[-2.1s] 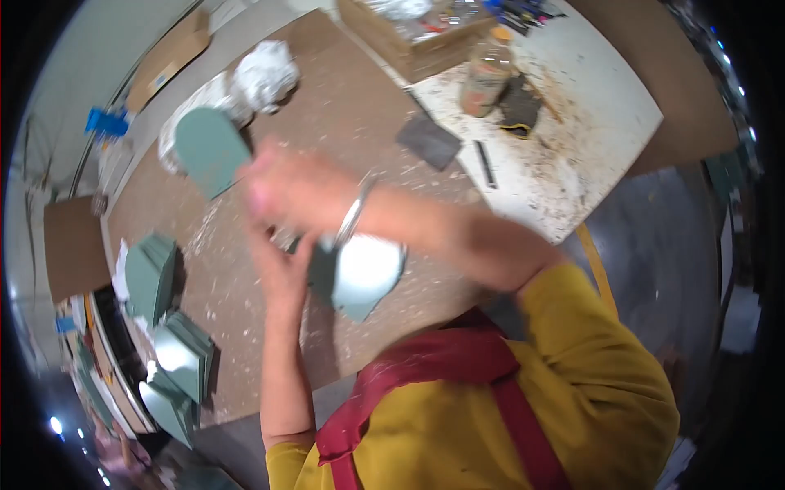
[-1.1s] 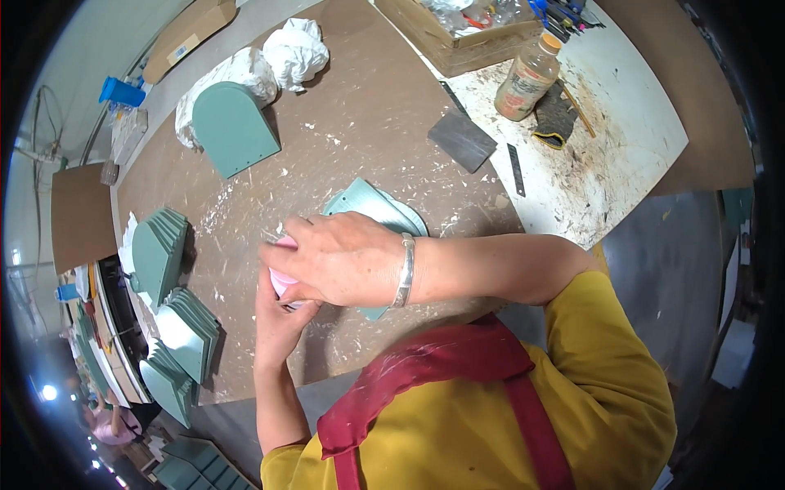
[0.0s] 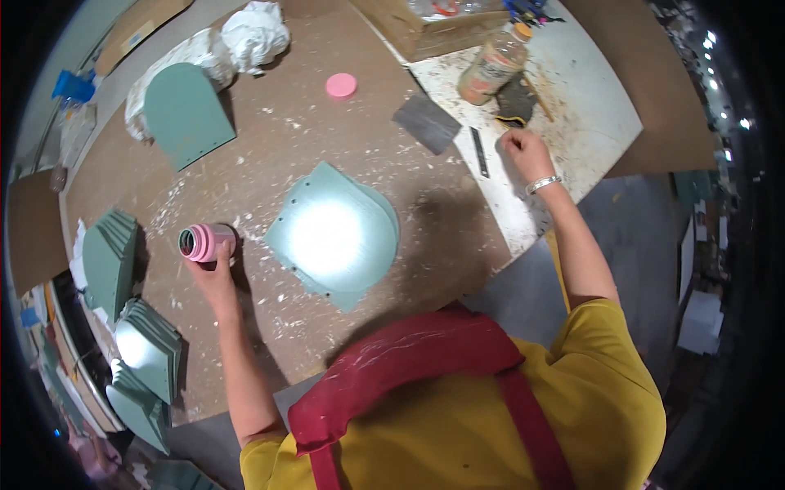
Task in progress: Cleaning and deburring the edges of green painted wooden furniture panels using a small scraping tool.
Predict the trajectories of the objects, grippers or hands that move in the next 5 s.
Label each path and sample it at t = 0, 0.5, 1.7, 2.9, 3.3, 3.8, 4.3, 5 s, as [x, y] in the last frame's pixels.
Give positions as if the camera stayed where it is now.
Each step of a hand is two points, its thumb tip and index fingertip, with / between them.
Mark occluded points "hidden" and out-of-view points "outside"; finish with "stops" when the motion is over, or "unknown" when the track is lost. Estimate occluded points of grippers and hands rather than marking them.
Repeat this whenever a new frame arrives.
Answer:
small pink jar: [207, 243] [215, 236] [306, 260] [335, 293] [339, 287] [321, 285] [327, 265] [261, 159]
thin metal scraper blade: [480, 152] [485, 144] [437, 259] [346, 314] [353, 293] [360, 287] [377, 260] [383, 165]
left hand: [224, 243]/[196, 236] [236, 237]/[209, 228] [317, 275]/[278, 234] [339, 304]/[320, 272] [343, 301]/[324, 267] [330, 299]/[301, 260] [337, 284]/[309, 241] [281, 172]/[251, 149]
right hand: [501, 140]/[498, 141] [486, 158]/[494, 153] [461, 254]/[454, 243] [372, 310]/[373, 309] [371, 294]/[374, 294] [394, 268]/[387, 266] [406, 260]/[397, 256] [402, 176]/[389, 170]

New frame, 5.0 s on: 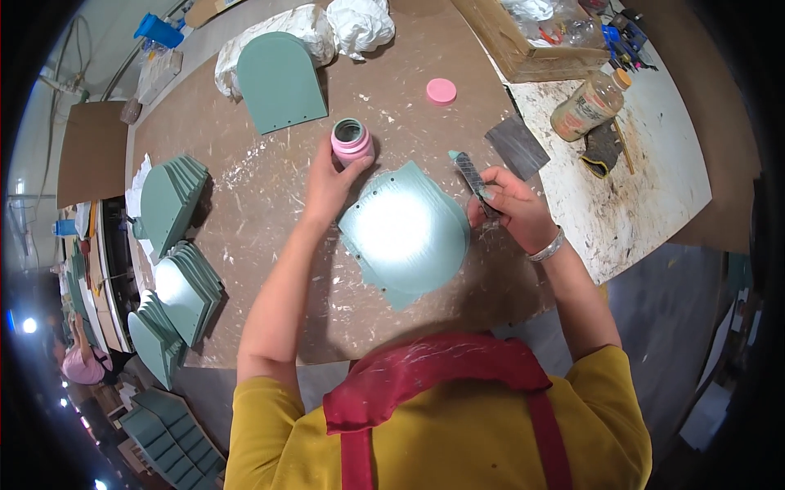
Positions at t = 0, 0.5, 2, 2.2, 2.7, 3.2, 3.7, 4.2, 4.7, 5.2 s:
thin metal scraper blade: [473, 180] [463, 168] [469, 175] [464, 178] [465, 173] [468, 175] [461, 169] [450, 174] [481, 187] [452, 163]
green arch-shaped wooden panel: [404, 229] [414, 226] [424, 235] stops
left hand: [369, 159]/[343, 130] [403, 196]/[386, 166] [427, 200]/[414, 175] [426, 201]/[413, 172] [426, 200]/[412, 175] [425, 200]/[411, 176] [425, 201]/[410, 175] [430, 200]/[412, 177] [425, 200]/[410, 176] [424, 199]/[409, 173]
right hand: [488, 194]/[476, 185] [474, 176]/[469, 175] [471, 180]/[468, 169] [467, 183]/[464, 173] [471, 177]/[468, 167] [473, 181]/[472, 171] [471, 169]/[469, 174] [460, 164]/[472, 172] [486, 195]/[478, 182] [463, 167]/[452, 163]

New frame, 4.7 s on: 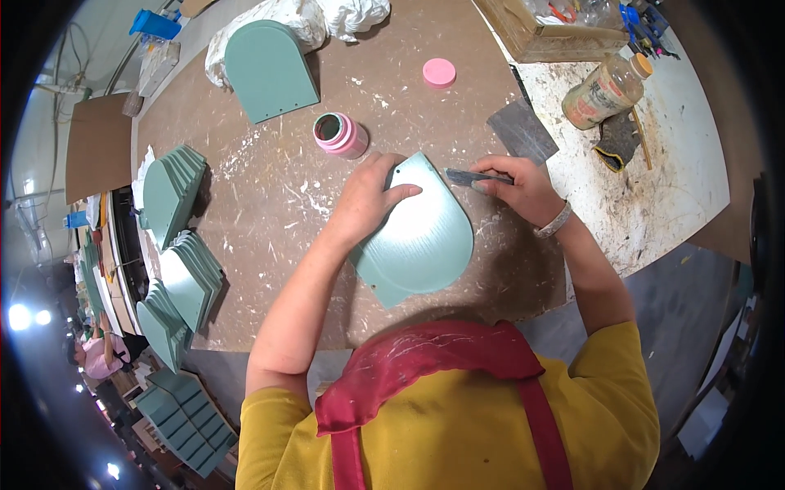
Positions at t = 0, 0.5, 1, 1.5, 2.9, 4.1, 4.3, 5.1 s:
thin metal scraper blade: [477, 178] [444, 153] [352, 108] [433, 115] [441, 165] [465, 189] [473, 183] [451, 167]
left hand: [417, 191]/[402, 165] [415, 190]/[401, 162] [359, 140]/[326, 112] [344, 168]/[300, 137] [406, 202]/[392, 167] stops
right hand: [483, 186]/[475, 172] [456, 157]/[445, 152] [360, 114]/[363, 105] [440, 123]/[439, 117] [462, 162]/[449, 162] [474, 184]/[472, 182] [480, 183]/[478, 180] [461, 165]/[461, 162]

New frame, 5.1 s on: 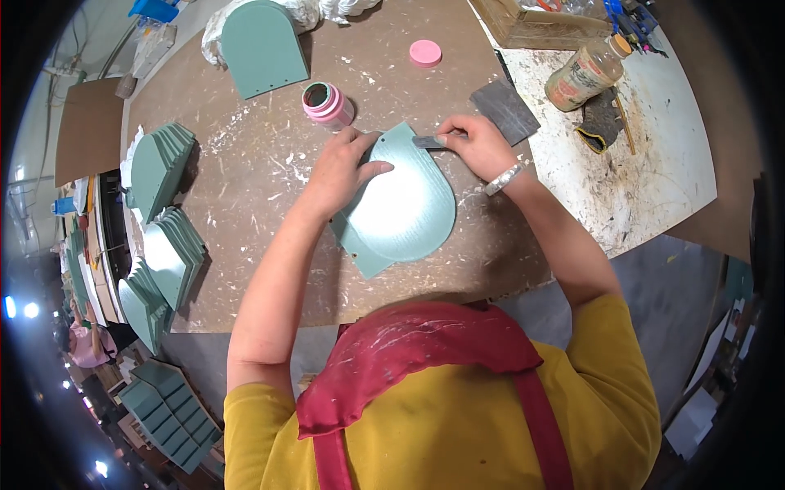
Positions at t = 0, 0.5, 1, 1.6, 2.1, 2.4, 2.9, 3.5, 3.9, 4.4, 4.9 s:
thin metal scraper blade: [434, 142] [457, 159] [464, 181] [472, 179] [437, 122] [420, 120] [430, 143] [426, 126] [409, 136] [397, 149] [452, 197]
green arch-shaped wooden panel: [399, 195] [398, 195] [396, 194] [399, 195] [397, 194] [396, 195] [397, 195] [392, 201] [382, 205] [379, 208] [388, 203]
left hand: [388, 168]/[376, 138] [388, 168]/[376, 136] [387, 168]/[376, 137] [388, 167]/[377, 136] [388, 168]/[376, 136] [388, 170]/[375, 137] [387, 169]/[374, 136] [378, 165]/[370, 140] [355, 153]/[360, 144] [354, 156]/[361, 144] [367, 149]/[374, 144]
right hand: [444, 140]/[444, 138] [464, 161]/[463, 160] [473, 177]/[474, 176] [475, 174]/[476, 174] [447, 130]/[442, 124] [437, 123]/[429, 118] [452, 144]/[443, 141] [439, 133]/[434, 125] [429, 141]/[419, 131] [422, 152]/[411, 145] [467, 203]/[455, 200]

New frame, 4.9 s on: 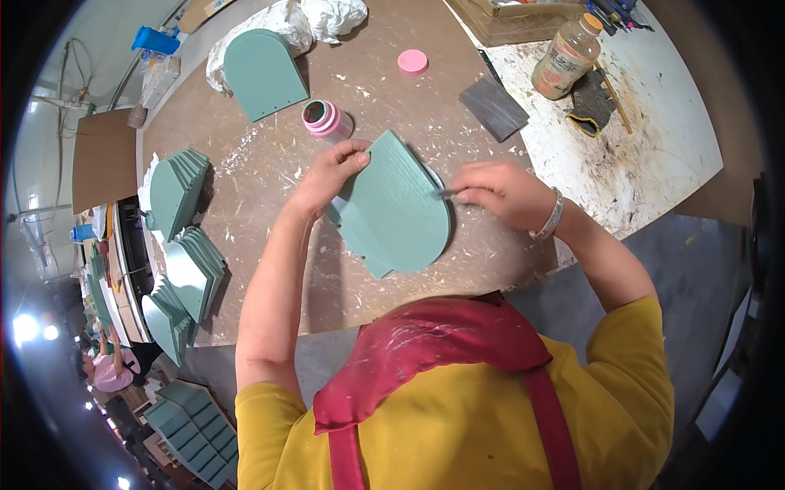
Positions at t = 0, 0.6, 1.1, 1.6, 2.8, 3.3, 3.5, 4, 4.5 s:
thin metal scraper blade: [449, 192] [480, 193] [477, 208] [481, 215] [483, 225] [478, 219] [486, 214] [484, 221] [480, 218]
green arch-shaped wooden panel: [391, 205] [405, 204] stops
left hand: [369, 157]/[376, 152] [393, 158]/[381, 152] [393, 156]/[381, 150] stops
right hand: [464, 197]/[453, 195] [487, 197]/[481, 195] [478, 212]/[477, 208] [482, 220]/[484, 217] [481, 227]/[489, 227] [479, 224]/[488, 224] [484, 221]/[493, 221] [485, 225]/[494, 224] [484, 220]/[479, 232]

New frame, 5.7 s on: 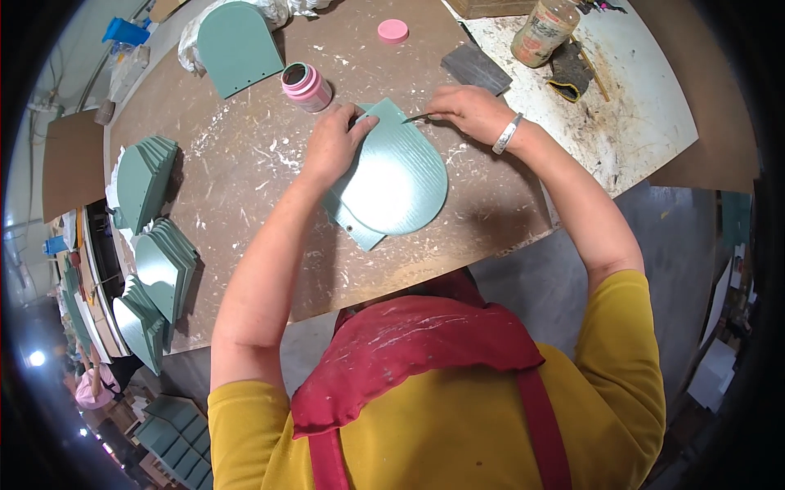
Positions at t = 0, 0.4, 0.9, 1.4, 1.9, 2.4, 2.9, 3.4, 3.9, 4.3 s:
thin metal scraper blade: [421, 116] [441, 151] [461, 175] [465, 180] [468, 187] [458, 225] [455, 224] [444, 204] [466, 222] [454, 227]
green arch-shaped wooden panel: [391, 169] [391, 170] [391, 169] [391, 167] [392, 171] [379, 199] [381, 199] [383, 197] [377, 206] [375, 205]
left hand: [372, 121]/[359, 119] [373, 120]/[361, 120] [373, 119]/[360, 118] [375, 117]/[360, 118] [370, 122]/[354, 123] [357, 153]/[342, 150] [357, 153]/[341, 150] [359, 150]/[346, 140] [376, 181]/[373, 153] [387, 205]/[394, 177]
right hand: [435, 116]/[430, 113] [458, 148]/[451, 146] [473, 180]/[463, 189] [475, 187]/[468, 189] [475, 194]/[474, 193] [461, 229]/[457, 231] [455, 227]/[457, 228] [452, 212]/[456, 212] [466, 230]/[467, 233] [454, 237]/[458, 239]

